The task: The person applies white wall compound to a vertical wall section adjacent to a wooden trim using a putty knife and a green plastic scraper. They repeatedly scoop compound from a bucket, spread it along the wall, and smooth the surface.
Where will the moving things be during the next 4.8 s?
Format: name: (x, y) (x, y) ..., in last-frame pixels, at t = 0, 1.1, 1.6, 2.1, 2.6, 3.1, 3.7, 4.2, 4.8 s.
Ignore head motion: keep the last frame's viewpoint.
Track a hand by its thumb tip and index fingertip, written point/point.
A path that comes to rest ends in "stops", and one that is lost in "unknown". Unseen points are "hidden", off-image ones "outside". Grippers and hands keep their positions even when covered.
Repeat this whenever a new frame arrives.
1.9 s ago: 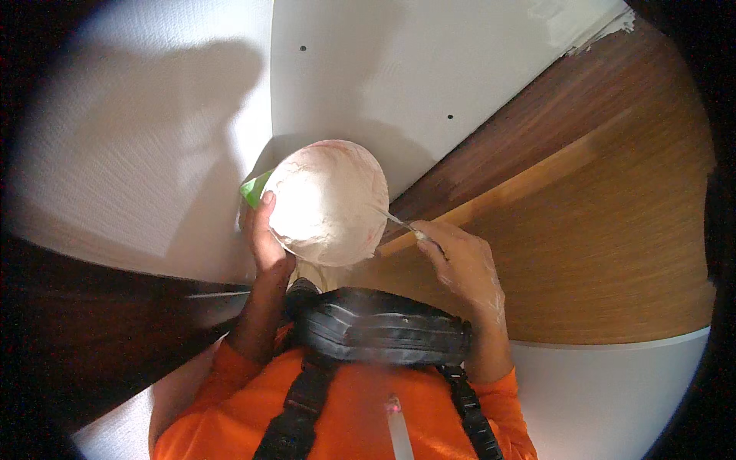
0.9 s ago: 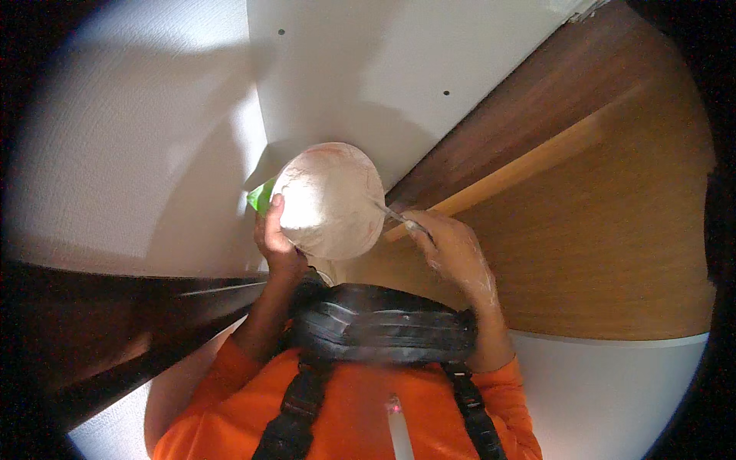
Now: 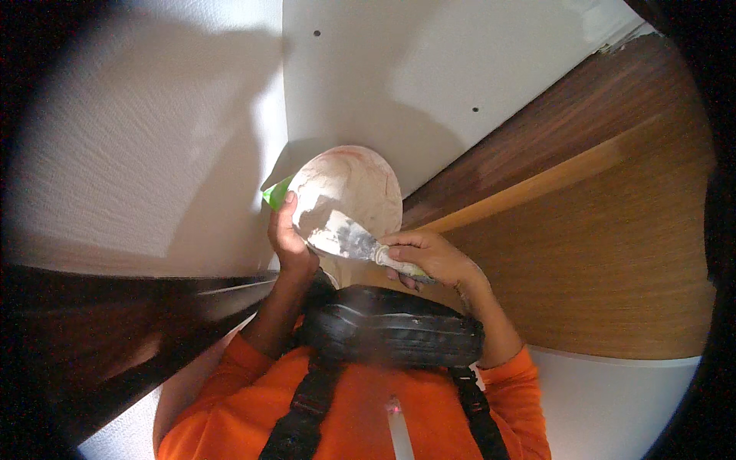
round tub of white compound: (346, 198) (334, 202) stops
metal putty knife: (375, 251) (506, 88) (531, 73) (570, 51) (490, 112) (527, 69) (546, 43) (552, 54) (481, 126)
left hand: (287, 196)/(297, 183) (272, 189)/(302, 176) stops
right hand: (391, 253)/(376, 250) (459, 114)/(503, 87) (480, 109)/(525, 80) (508, 95)/(560, 64) (453, 155)/(499, 113) (478, 118)/(521, 86) (491, 93)/(540, 60) (492, 110)/(549, 77) (439, 173)/(488, 130)

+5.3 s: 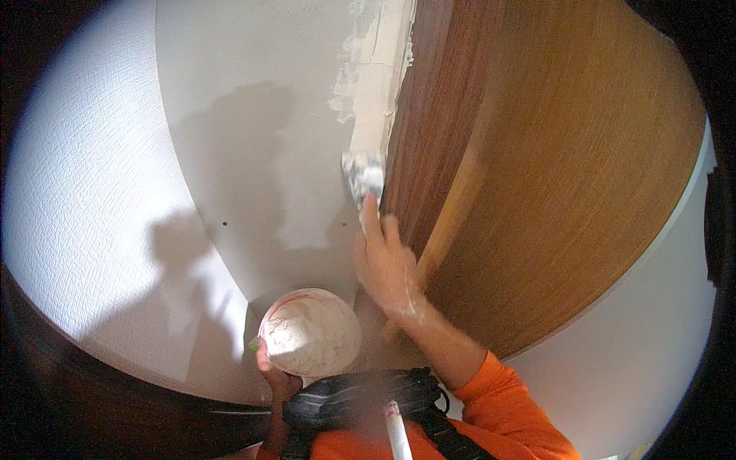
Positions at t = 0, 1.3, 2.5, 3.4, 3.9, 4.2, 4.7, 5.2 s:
round tub of white compound: (309, 332) (308, 355) (319, 366) (302, 358) (337, 354) (337, 343) stops
metal putty knife: (368, 193) (339, 375) (367, 364) (328, 378) (366, 345) (373, 344) stops
green plastic scraper: (254, 344) (259, 344) (277, 343) hidden hidden hidden hidden hidden
left hand: (257, 338)/(277, 317) (270, 348)/(273, 339) (290, 345)/(297, 339) (298, 341)/(303, 331) (314, 333)/(325, 330) (310, 336)/(319, 330) (303, 345)/(314, 335) (305, 347)/(309, 336)
right hand: (360, 244)/(372, 199) (352, 383)/(346, 375) (368, 366)/(366, 368) (331, 382)/(332, 378) (361, 354)/(368, 346) (365, 359)/(375, 349) (369, 356)/(369, 354) (365, 358)/(364, 351)

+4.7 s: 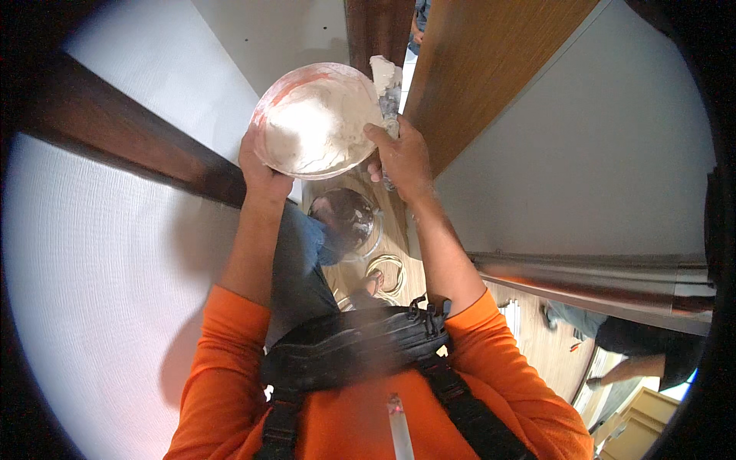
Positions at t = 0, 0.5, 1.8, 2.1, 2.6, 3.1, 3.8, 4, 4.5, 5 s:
round tub of white compound: (319, 121) (316, 128) (335, 130) (326, 135) (326, 151) (329, 158) (300, 137) (300, 137) hidden hidden
metal putty knife: (390, 113) (386, 124) (386, 148) (364, 140) (355, 153) (355, 157) (350, 159) (330, 131) (324, 92) (320, 70)
green plastic scraper: hidden hidden (322, 257) (322, 251) (319, 270) (322, 283) (297, 271) (273, 207) (261, 136) (291, 116)
left hand: (253, 123)/(276, 106) (265, 134)/(275, 117) (291, 249)/(301, 252) (295, 248)/(306, 251) (289, 263)/(296, 272) (284, 276)/(293, 281) (265, 260)/(273, 265) (251, 203)/(256, 202) (234, 135)/(242, 129) (259, 116)/(266, 105)
right hand: (371, 129)/(373, 131) (366, 139)/(364, 131) (367, 152)/(378, 151) (350, 146)/(356, 144) (346, 153)/(351, 151) (345, 162)/(351, 159) (339, 166)/(344, 164) (318, 145)/(321, 145) (323, 106)/(316, 100) (329, 76)/(306, 75)

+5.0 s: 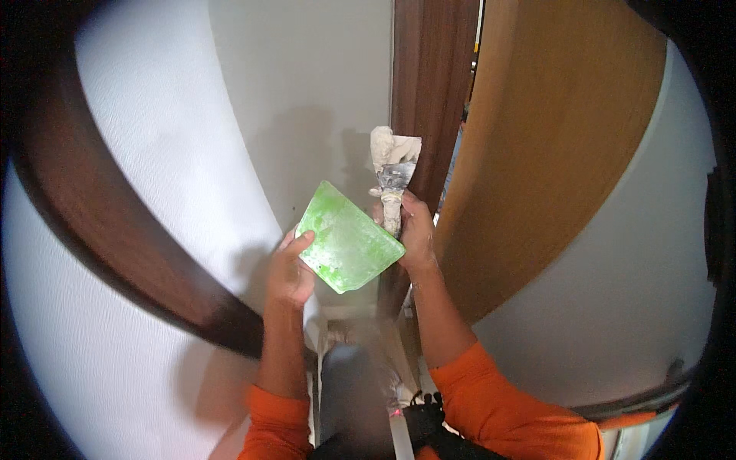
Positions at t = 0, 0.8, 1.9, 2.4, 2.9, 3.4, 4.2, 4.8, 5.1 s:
metal putty knife: (392, 187) (411, 185) (394, 173) (420, 142) (371, 99) (343, 125) (411, 160) (382, 153) (337, 166)
green plastic scraper: (345, 242) (348, 190) (335, 181) (307, 164) (312, 174) (308, 190) (289, 181) (302, 185) (301, 185)
left hand: (306, 232)/(313, 221) (305, 182)/(330, 174) (302, 180)/(319, 160) (275, 167)/(297, 142) (273, 176)/(298, 157) (274, 184)/(304, 165) (258, 182)/(278, 165) (267, 188)/(289, 169) (266, 185)/(287, 169)
right hand: (403, 196)/(373, 191) (405, 188)/(404, 155) (395, 163)/(394, 152) (406, 161)/(405, 139) (386, 86)/(359, 98) (362, 110)/(361, 113) (428, 152)/(397, 174) (382, 174)/(374, 141) (353, 195)/(338, 127)

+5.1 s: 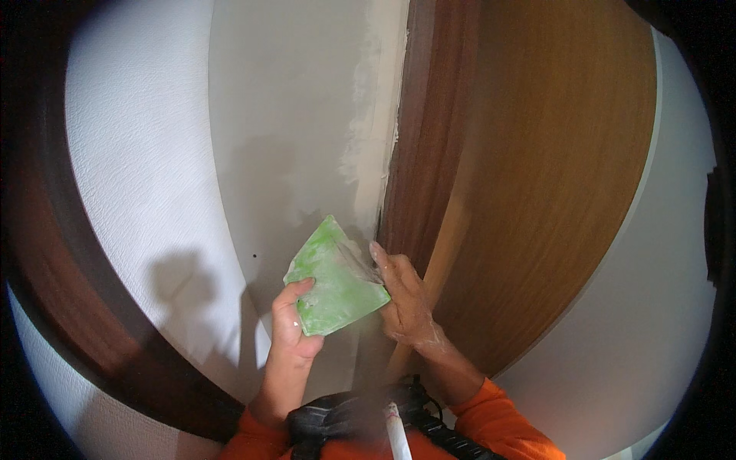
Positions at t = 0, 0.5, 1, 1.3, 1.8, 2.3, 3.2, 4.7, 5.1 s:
metal putty knife: (370, 273) (400, 267) (355, 265) (372, 271) (386, 297) (401, 288) (410, 319) (411, 323) (444, 350)
green plastic scraper: (333, 282) (313, 272) (326, 296) (335, 297) (332, 282) (302, 266) (331, 304) (335, 286) hidden
left hand: (306, 281)/(317, 266) (285, 271)/(301, 257) (302, 290)/(325, 276) (314, 293)/(333, 279) (311, 283)/(321, 270) (283, 279)/(281, 258) (324, 314)/(327, 299) (326, 320)/(311, 284) unknown
right hand: (378, 292)/(375, 245) (397, 282)/(404, 260) (369, 262)/(349, 258) (387, 272)/(373, 271) (391, 301)/(395, 290) (403, 298)/(405, 291) (428, 336)/(409, 312) (413, 343)/(416, 328) (444, 371)/(449, 356)

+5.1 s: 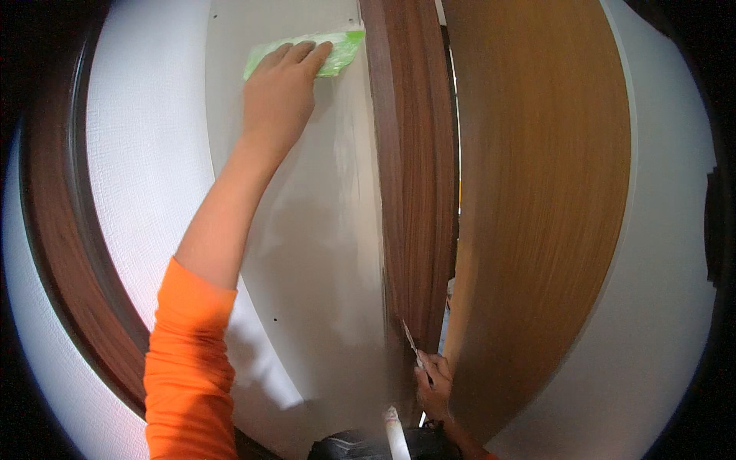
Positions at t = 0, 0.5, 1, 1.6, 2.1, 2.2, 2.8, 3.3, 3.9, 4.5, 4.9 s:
metal putty knife: (416, 352) (415, 331) (409, 338) (420, 335) stops
green plastic scraper: (305, 54) (328, 66) (318, 66) (308, 61) (322, 78) (321, 88) (315, 98) (310, 57) (303, 38) (316, 94) (313, 48)
left hand: (302, 63)/(329, 37) (328, 76)/(347, 60) (327, 77)/(345, 58) (327, 67)/(339, 54) (334, 85)/(350, 75) (335, 95)/(349, 85) (327, 110)/(340, 86) (317, 66)/(331, 46) (310, 45)/(328, 29) (327, 99)/(342, 89) (320, 58)/(333, 50)
right hand: (422, 372)/(422, 356) (418, 350)/(418, 337) (414, 356)/(414, 342) (419, 352)/(420, 339) stops

